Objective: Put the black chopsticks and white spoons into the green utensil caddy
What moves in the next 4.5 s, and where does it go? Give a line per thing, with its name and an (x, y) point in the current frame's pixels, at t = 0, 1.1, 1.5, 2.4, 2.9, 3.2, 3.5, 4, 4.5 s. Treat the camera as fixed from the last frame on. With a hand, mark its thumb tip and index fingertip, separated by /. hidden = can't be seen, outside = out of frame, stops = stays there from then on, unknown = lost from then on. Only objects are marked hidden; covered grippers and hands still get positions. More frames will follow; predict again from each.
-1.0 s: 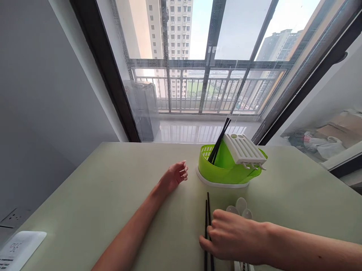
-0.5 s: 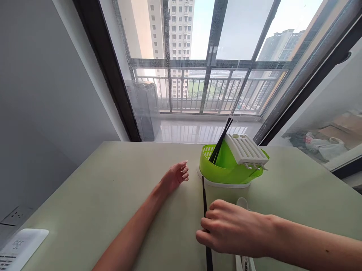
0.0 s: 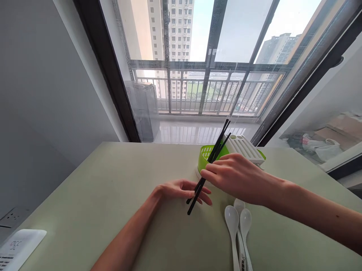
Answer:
pair of black chopsticks: (207, 175) (201, 163) (202, 162) (216, 143) stops
white soup spoon: (233, 235) (233, 235) (233, 235) (233, 235) (233, 235) (233, 235) (233, 235) (226, 231) (222, 162)
left hand: (197, 195)/(209, 199) (203, 181)/(207, 182) (202, 180)/(206, 181) (196, 170)/(200, 171) stops
right hand: (214, 175)/(215, 184) (201, 153)/(207, 162) (207, 141)/(215, 152) (216, 124)/(220, 132) (222, 156)/(221, 159) (230, 198)/(232, 206) (229, 206)/(228, 207) (221, 203)/(217, 206) (252, 151)/(244, 146)

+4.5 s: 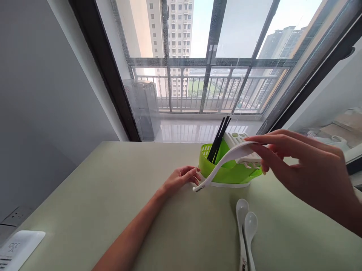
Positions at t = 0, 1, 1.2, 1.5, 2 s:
right hand: (256, 150)/(246, 145) (227, 164)/(219, 164) (228, 168)/(220, 163) (239, 211)/(226, 209) (243, 212)/(235, 205)

